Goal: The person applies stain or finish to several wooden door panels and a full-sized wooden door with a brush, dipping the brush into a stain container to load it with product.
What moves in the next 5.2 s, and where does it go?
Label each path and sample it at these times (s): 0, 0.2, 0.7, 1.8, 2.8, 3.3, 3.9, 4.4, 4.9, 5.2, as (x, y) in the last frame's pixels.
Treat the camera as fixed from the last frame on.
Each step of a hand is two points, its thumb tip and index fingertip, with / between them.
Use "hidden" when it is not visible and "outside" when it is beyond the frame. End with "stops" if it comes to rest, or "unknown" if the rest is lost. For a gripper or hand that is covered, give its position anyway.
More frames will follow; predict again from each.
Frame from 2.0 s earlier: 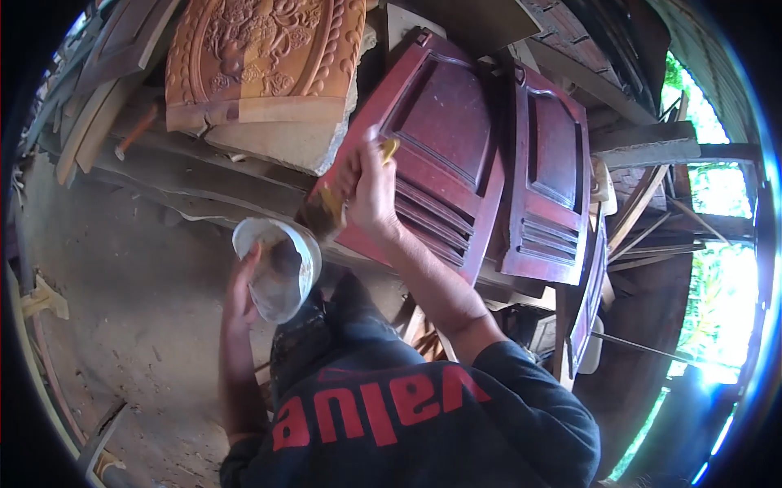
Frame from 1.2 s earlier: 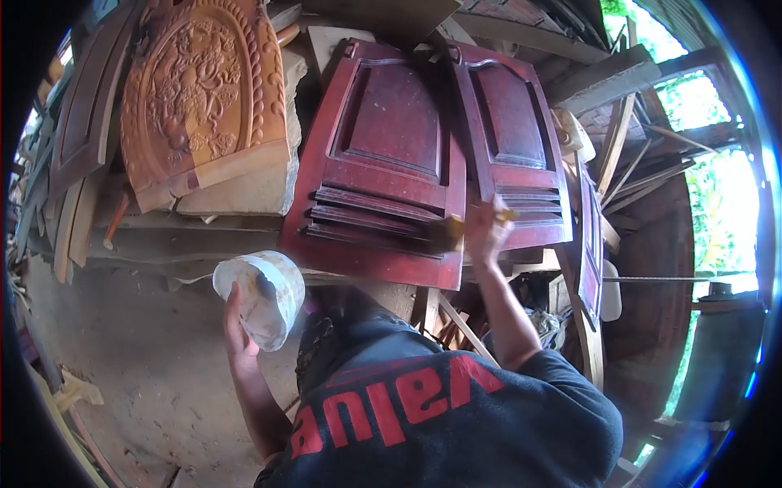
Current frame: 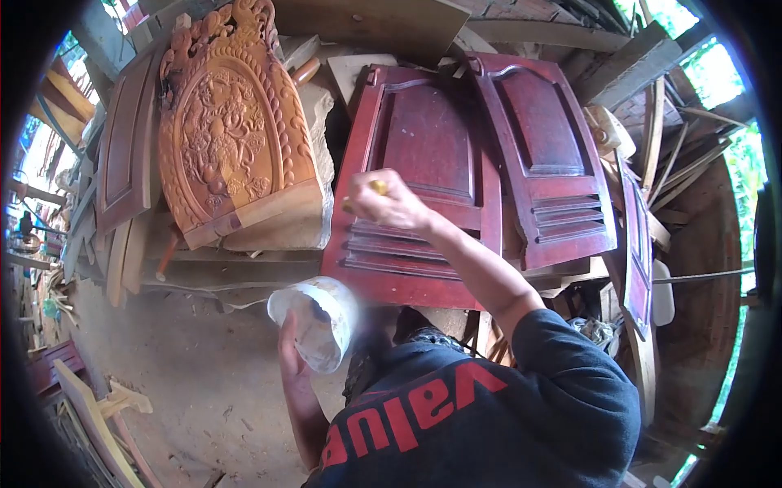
white plastic stain container: (315, 322) (321, 323) (320, 328) (374, 306) (318, 350) (323, 373) (343, 333) (337, 343) (331, 358) (331, 352)
yellow-handled paintbrush: (367, 193) (403, 223) (390, 206) (543, 286) (395, 200) (368, 260) (484, 172) (412, 76) (393, 198) (408, 64)
left hand: (285, 314)/(308, 297) (292, 314)/(312, 297) (291, 321)/(312, 302) (350, 292)/(362, 281) (288, 349)/(305, 327) (294, 379)/(304, 355) (311, 334)/(326, 311) (308, 341)/(322, 321) (302, 364)/(317, 341) (303, 353)/(315, 335)
right hand: (358, 194)/(367, 210) (389, 233)/(389, 231) (380, 212)/(382, 219) (530, 282)/(527, 300) (375, 143)/(384, 170) (343, 289)/(354, 282) (462, 142)/(475, 161) (403, 77)/(406, 80) (391, 206)/(384, 196) (398, 71)/(398, 66)

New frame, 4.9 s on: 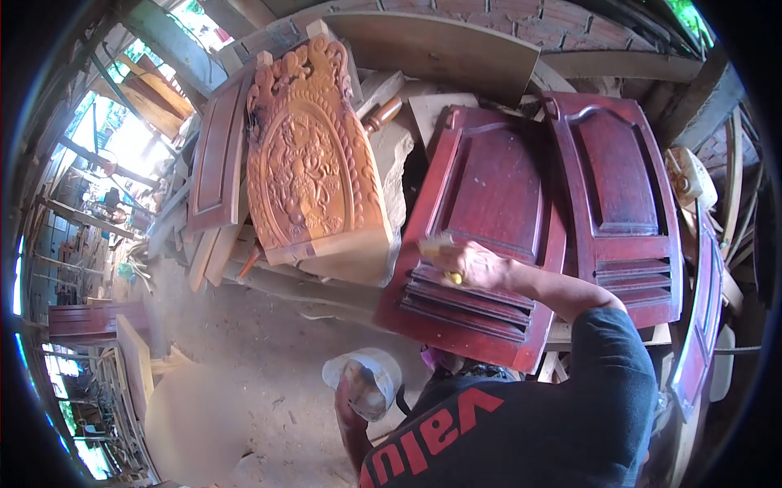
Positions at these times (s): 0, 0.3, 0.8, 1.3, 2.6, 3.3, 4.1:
white plastic stain container: (365, 382) (367, 377) (374, 354) (382, 341) (355, 361) (361, 366) (363, 363)
yellow-handled paintbrush: (442, 256) (477, 112) (473, 129) (541, 144) (586, 215) (451, 188) (412, 258)
left hand: (338, 380)/(359, 365) (341, 372)/(359, 359) (351, 350)/(365, 335) (357, 330)/(378, 318) (327, 354)/(347, 339) (334, 359)/(350, 346) (336, 354)/(348, 338)
right hand: (438, 264)/(434, 253) (468, 120)/(467, 114) (467, 152)/(464, 147) (528, 159)/(526, 155) (575, 218)/(574, 219) (447, 204)/(449, 205) (429, 280)/(428, 273)

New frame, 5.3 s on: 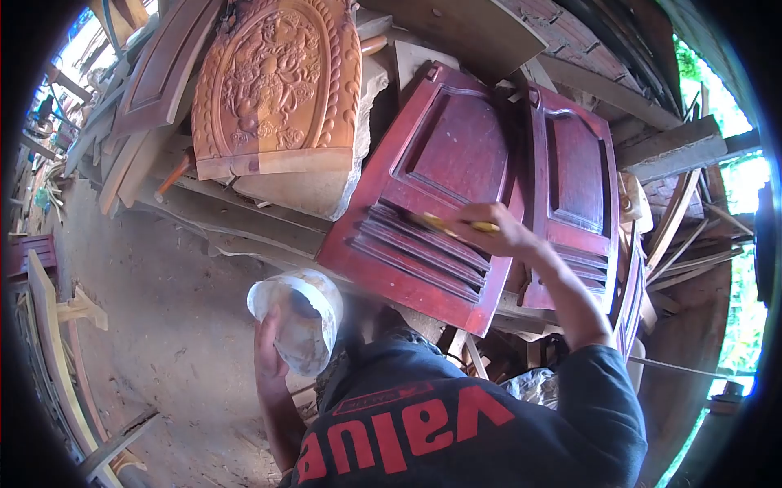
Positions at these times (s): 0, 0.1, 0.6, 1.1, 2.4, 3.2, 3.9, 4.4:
white plastic stain container: (297, 320) (291, 323) (286, 322) (242, 333) (292, 295) (311, 295) (311, 288) (291, 301)
yellow-handled paintbrush: (447, 224) (497, 244) (413, 136) (369, 203) (523, 253) (524, 129) (518, 313) (486, 317)
left hand: (267, 307)/(284, 291) (261, 311)/(278, 294) (256, 311)/(272, 293) (225, 341)/(227, 315) (263, 282)/(278, 266) (284, 283)/(299, 270) (284, 272)/(297, 258) (264, 286)/(280, 272)
right hand: (458, 231)/(452, 225) (496, 240)/(491, 238) (401, 154)/(403, 151) (372, 210)/(365, 203) (522, 256)/(517, 249) (512, 145)/(514, 142) (514, 335)/(519, 334) (477, 344)/(478, 340)

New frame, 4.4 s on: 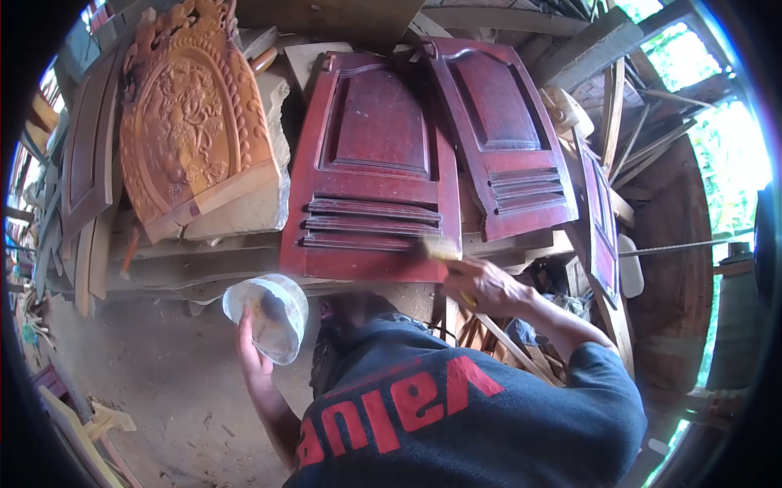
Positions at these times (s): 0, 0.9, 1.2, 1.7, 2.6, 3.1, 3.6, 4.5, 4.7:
white plastic stain container: (269, 316) (254, 337) (269, 339) (286, 310) (156, 365) (112, 360) (94, 282) (96, 285) (97, 295)
yellow-handled paintbrush: (447, 260) (433, 224) (374, 192) (445, 185) (214, 184) (106, 252) (129, 196) (89, 217) (106, 100)
left hand: (240, 311)/(251, 295) (229, 334)/(237, 317) (241, 334)/(248, 317) (263, 305)/(263, 288) (143, 362)/(144, 348) (100, 349)/(105, 332) (74, 285)/(90, 264) (81, 282)/(97, 271) (83, 287)/(100, 276)
right hand: (449, 288)/(448, 284) (454, 206)/(449, 206) (402, 170)/(392, 174) (457, 183)/(455, 186) (220, 175)/(222, 183) (112, 252)/(112, 246) (132, 218)/(120, 206) (85, 225)/(90, 216) (94, 105)/(110, 90)

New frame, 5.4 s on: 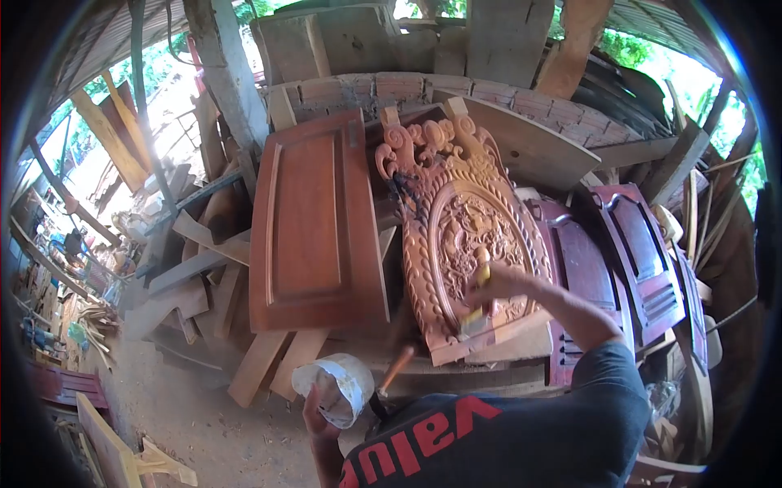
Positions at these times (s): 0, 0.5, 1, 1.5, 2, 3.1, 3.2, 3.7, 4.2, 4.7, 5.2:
white plastic stain container: (336, 388) (334, 403) (337, 358) (327, 389) (357, 355) (375, 352) (385, 351) (344, 377) (336, 374) (345, 373) (337, 391)
yellow-handled paintbrush: (478, 303) (428, 150) (515, 291) (462, 138) (558, 315) (565, 313) (567, 324) (490, 115) (508, 186) (467, 171) (429, 199)
left hand: (309, 385)/(330, 370) (309, 405)/(323, 388) (311, 356)/(330, 344) (301, 388)/(315, 372) (330, 347)/(345, 340) (349, 342)/(365, 335) (361, 339)/(375, 333) (321, 375)/(337, 361) (312, 373)/(330, 359) (320, 370)/(333, 355) (311, 392)/(324, 377)
right hand: (465, 300)/(466, 300) (419, 151)/(423, 149) (506, 284)/(508, 286) (459, 147)/(460, 140) (561, 312)/(560, 314) (571, 312)/(566, 315) (572, 320)/(567, 324) (487, 107)/(489, 116) (502, 188)/(503, 191) (457, 155)/(464, 164) (419, 199)/(418, 197)

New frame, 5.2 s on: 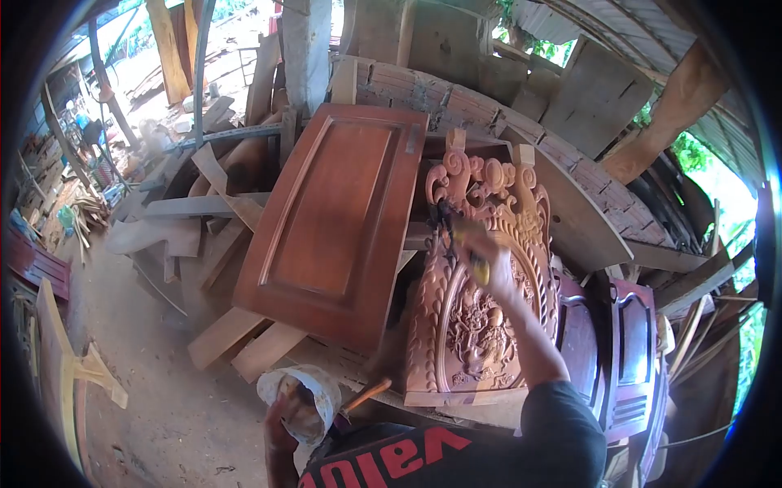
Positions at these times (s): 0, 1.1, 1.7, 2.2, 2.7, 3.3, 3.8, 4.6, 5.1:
white plastic stain container: (302, 403) (302, 395) (324, 398) (319, 407) (341, 390) (333, 391) (359, 381) (345, 405) (243, 439)
yellow-handled paintbrush: (473, 249) (436, 320) (503, 261) (482, 301) (526, 335) (529, 269) (554, 362) (541, 349) (394, 397)
left hand: (276, 396)/(293, 382) (278, 386)/(298, 377) (303, 389)/(321, 376) (296, 397)/(315, 386) (317, 378)/(336, 367) (310, 380)/(332, 374) (341, 363)/(355, 359) (325, 394)/(338, 380) (230, 432)/(241, 412)
right hand: (463, 245)/(463, 242) (419, 343)/(430, 334) (499, 250)/(500, 248) (464, 319)/(475, 317) (516, 325)/(521, 317) (517, 275)/(523, 272) (545, 353)/(550, 353) (531, 355)/(536, 353) (418, 396)/(408, 400)

